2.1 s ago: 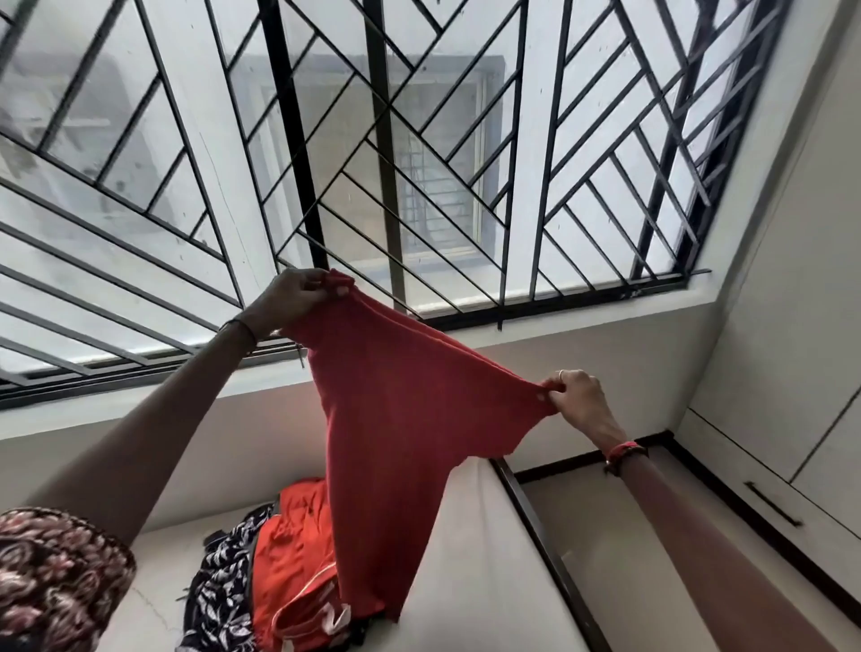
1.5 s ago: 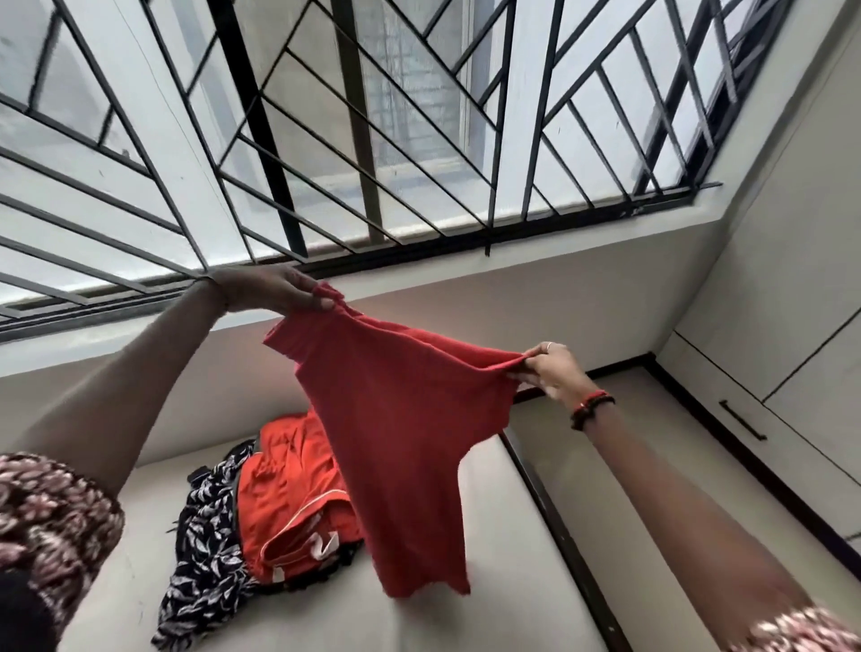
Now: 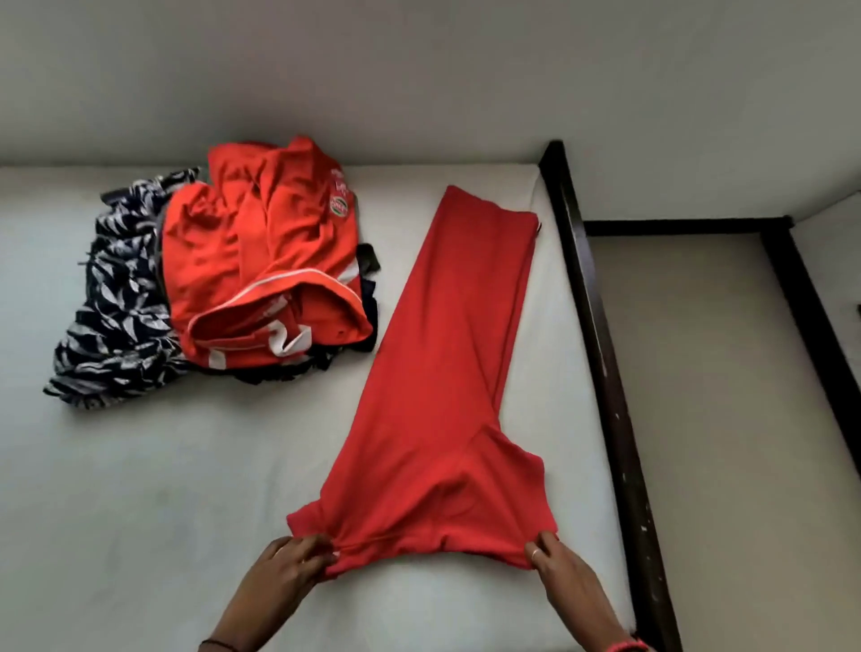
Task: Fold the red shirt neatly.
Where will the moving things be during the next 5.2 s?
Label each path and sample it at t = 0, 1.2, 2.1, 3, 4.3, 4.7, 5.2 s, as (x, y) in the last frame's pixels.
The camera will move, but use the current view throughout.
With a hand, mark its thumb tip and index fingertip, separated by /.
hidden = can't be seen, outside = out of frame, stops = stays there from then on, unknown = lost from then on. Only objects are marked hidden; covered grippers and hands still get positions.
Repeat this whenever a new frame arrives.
plain red high-neck shirt: (444, 397) (438, 383) (419, 364) (422, 358) (430, 379) (429, 403) (431, 383)
left hand: (327, 564)/(335, 578) (430, 586)/(435, 525) (397, 550)/(369, 542) (358, 529)/(355, 529) (343, 529)/(344, 543) (343, 572)/(337, 590) (313, 454)/(327, 457)
right hand: (529, 586)/(525, 570) (524, 503)/(521, 486) (452, 384)/(441, 387) (414, 380)/(422, 364) (367, 578)/(359, 526) (371, 634)/(353, 574) (410, 509)/(389, 484)

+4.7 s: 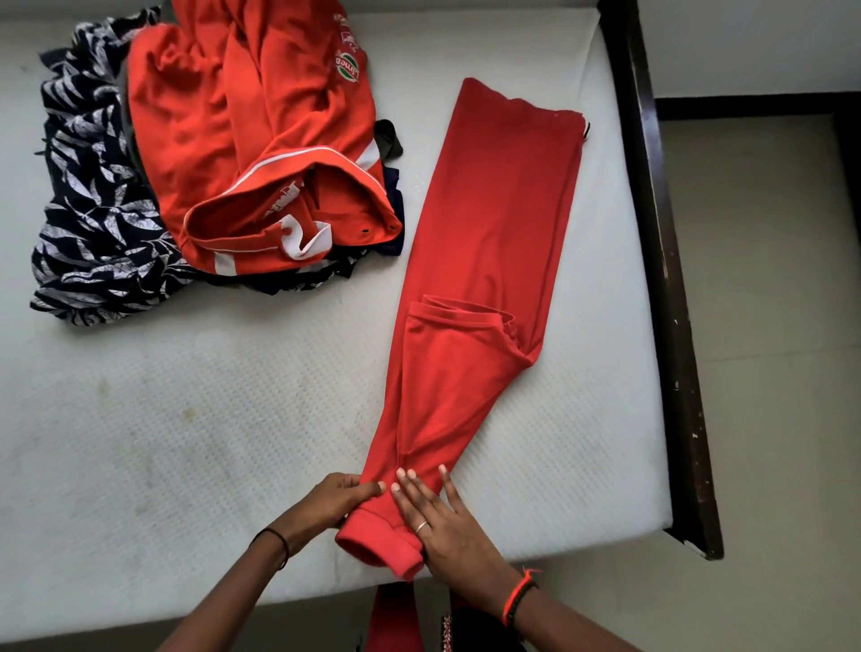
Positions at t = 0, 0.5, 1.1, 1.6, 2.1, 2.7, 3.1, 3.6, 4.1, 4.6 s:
plain red high-neck shirt: (471, 309) (484, 283) (486, 275) (485, 273) (480, 279) (480, 303) (477, 287) (482, 283) (480, 281) (474, 375)
left hand: (390, 483)/(386, 500) (349, 366)/(365, 369) (409, 369)/(399, 344) (408, 416)/(436, 365) (407, 426)/(431, 373) (425, 352)/(424, 347) (431, 287)/(414, 275) (451, 397)/(449, 326) (412, 347)/(444, 322) (414, 419)/(443, 384)
right hand: (422, 537)/(399, 483) (465, 421)/(439, 396) (467, 347)/(471, 332) (465, 444)/(467, 376) (467, 439)/(460, 377) (499, 362)/(487, 349) (501, 310)/(500, 301) (448, 382)/(473, 321) (502, 385)/(483, 324) (496, 453)/(475, 394)

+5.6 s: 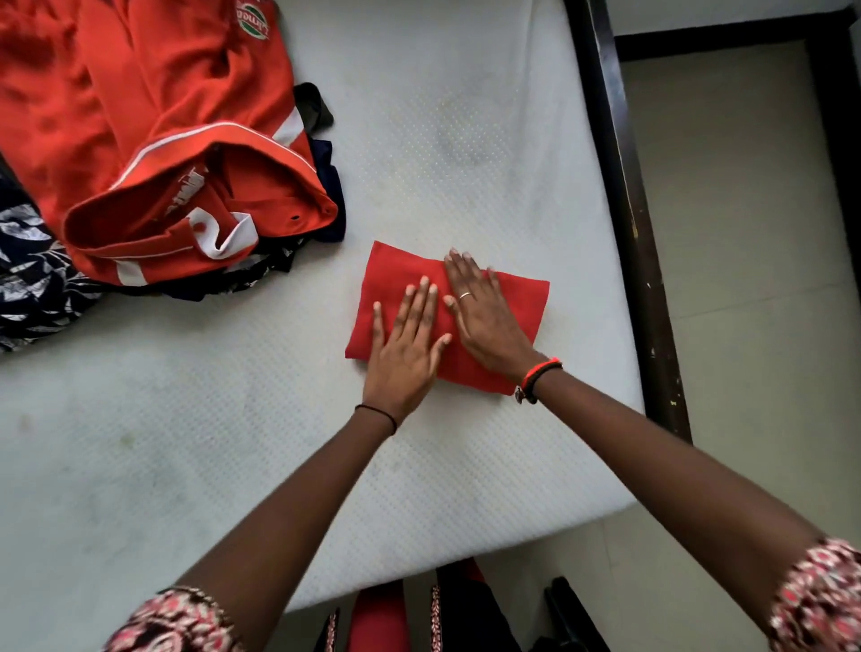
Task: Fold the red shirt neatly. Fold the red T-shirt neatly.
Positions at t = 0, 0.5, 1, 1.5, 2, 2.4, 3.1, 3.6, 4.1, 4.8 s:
plain red high-neck shirt: (448, 317) (449, 316) (443, 317) (484, 319) (570, 196) (554, 154) (561, 147) (571, 150) stops
red polo T-shirt with white trim: (159, 134) (159, 134) (159, 134) (159, 134) (159, 134) (159, 134) (159, 134) (194, 126) (215, 127) outside
left hand: (442, 334)/(429, 292) (429, 318)/(412, 285) (428, 328)/(417, 333) (479, 306)/(479, 294) (574, 168)/(565, 160) (548, 148)/(510, 131) (477, 221)/(477, 213) (115, 197)/(55, 166) (33, 117)/(26, 136) unknown
right hand: (449, 298)/(448, 260) (441, 288)/(443, 254) (441, 288)/(449, 270) (514, 291)/(499, 296) (629, 172)/(610, 173) (590, 157)/(593, 125) (551, 190)/(556, 167) (308, 196)/(299, 160) (271, 173)/(277, 171) unknown

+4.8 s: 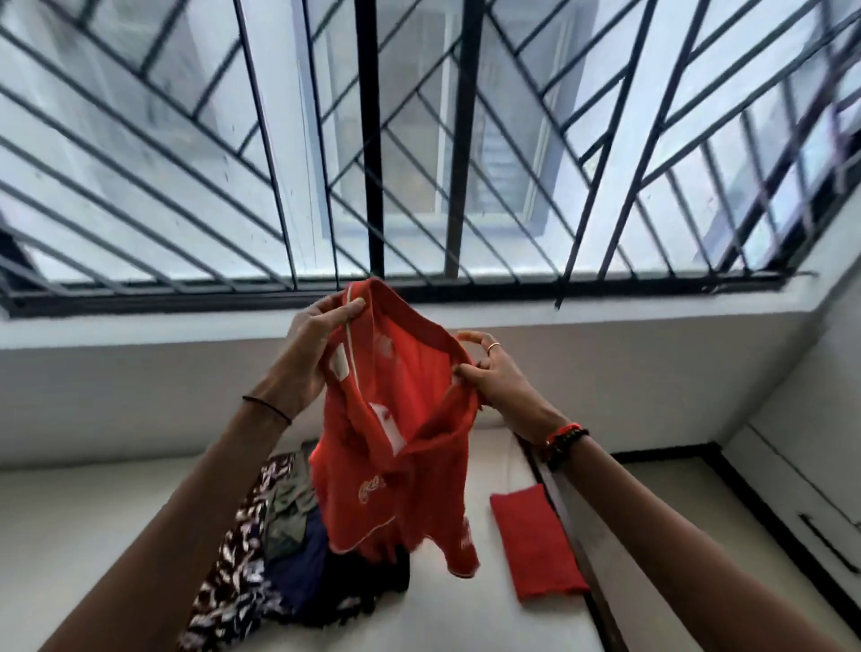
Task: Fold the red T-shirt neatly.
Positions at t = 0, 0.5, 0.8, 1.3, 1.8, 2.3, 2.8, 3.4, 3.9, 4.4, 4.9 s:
red polo T-shirt with white trim: (394, 437) (459, 432) (476, 425) (451, 412) (495, 412) (513, 417) (485, 431) (482, 422) (521, 411) (556, 414) (539, 422)
left hand: (364, 306)/(373, 299) (556, 180)/(551, 204) (591, 172)/(590, 184) (529, 177)/(507, 207) (523, 197)/(520, 216) (562, 227)/(563, 239) (571, 205)/(555, 211) (499, 171)/(487, 169) (522, 189)/(512, 193) (566, 211)/(556, 219) (586, 233)/(574, 235)
right hand: (457, 371)/(457, 338) (540, 247)/(541, 243) (559, 331)/(545, 305) (586, 275)/(584, 265) (550, 224)/(541, 215) (572, 206)/(565, 197) (549, 303)/(585, 320) (579, 345)/(580, 339) (611, 259)/(613, 245) (601, 217)/(596, 212) (596, 239)/(585, 226)

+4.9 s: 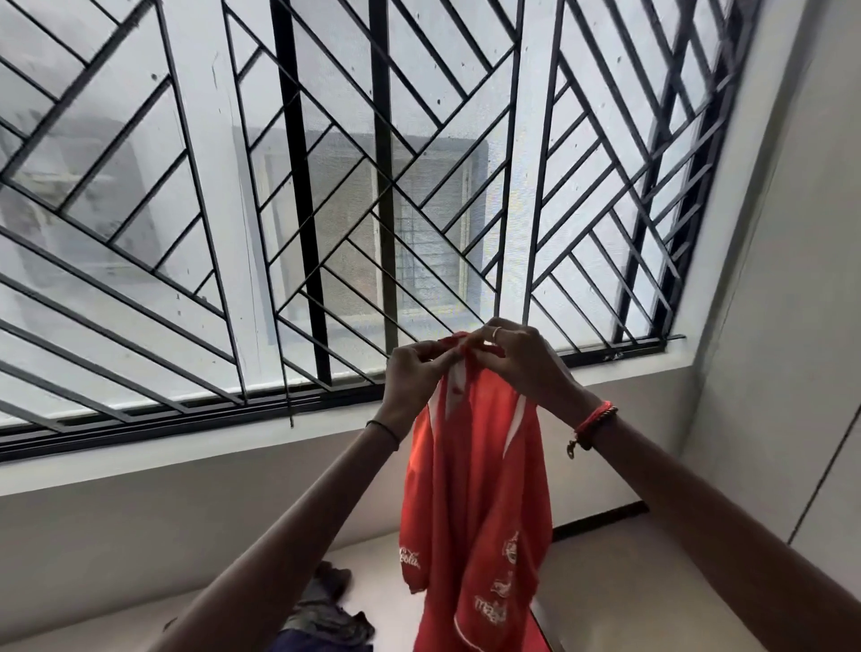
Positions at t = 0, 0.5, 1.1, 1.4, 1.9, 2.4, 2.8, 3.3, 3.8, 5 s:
red polo T-shirt with white trim: (475, 497) (464, 494) (461, 480) (460, 488) (467, 505) (483, 514) (488, 510) (496, 520) (472, 544) (453, 563)
left hand: (462, 350)/(458, 350) (463, 346)/(460, 337) (463, 336)/(459, 323) (465, 339)/(457, 327) (458, 350)/(460, 345) (466, 400)/(464, 389) (475, 391)/(478, 385) (492, 398)/(497, 398) (471, 413)/(479, 407) (466, 433)/(464, 427)
right hand: (471, 353)/(463, 344) (470, 351)/(460, 340) (465, 347)/(460, 334) (467, 347)/(463, 341) (470, 355)/(461, 355) (487, 339)/(481, 350) (483, 335)/(482, 352) (479, 351)/(484, 363) (467, 418)/(480, 412) (467, 423)/(491, 406)

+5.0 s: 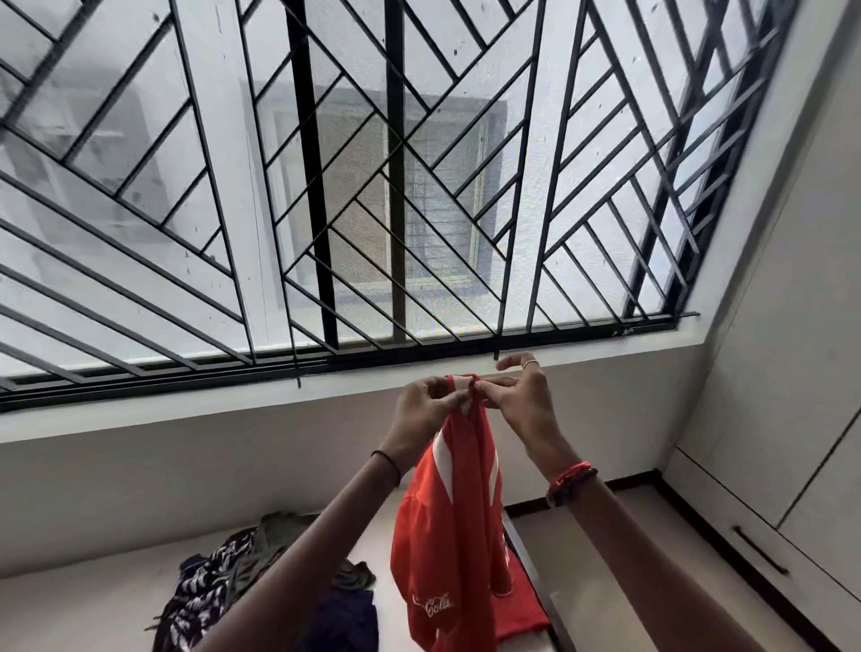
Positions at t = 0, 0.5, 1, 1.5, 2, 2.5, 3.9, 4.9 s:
red polo T-shirt with white trim: (451, 518) (455, 519) (455, 519) (461, 524) (460, 507) (470, 489) (459, 493) (438, 504)
left hand: (468, 396)/(467, 390) (466, 396)/(460, 394) (465, 400)/(466, 351) (463, 393)/(469, 386) (468, 360)/(479, 359) (478, 345)/(480, 348) (471, 352)/(477, 339) (426, 389)/(431, 407)
right hand: (470, 385)/(495, 371) (466, 388)/(495, 373) (472, 398)/(492, 368) (469, 395)/(490, 358) (487, 369)/(501, 326) (484, 353)/(510, 307) (474, 356)/(490, 300) (477, 393)/(473, 369)

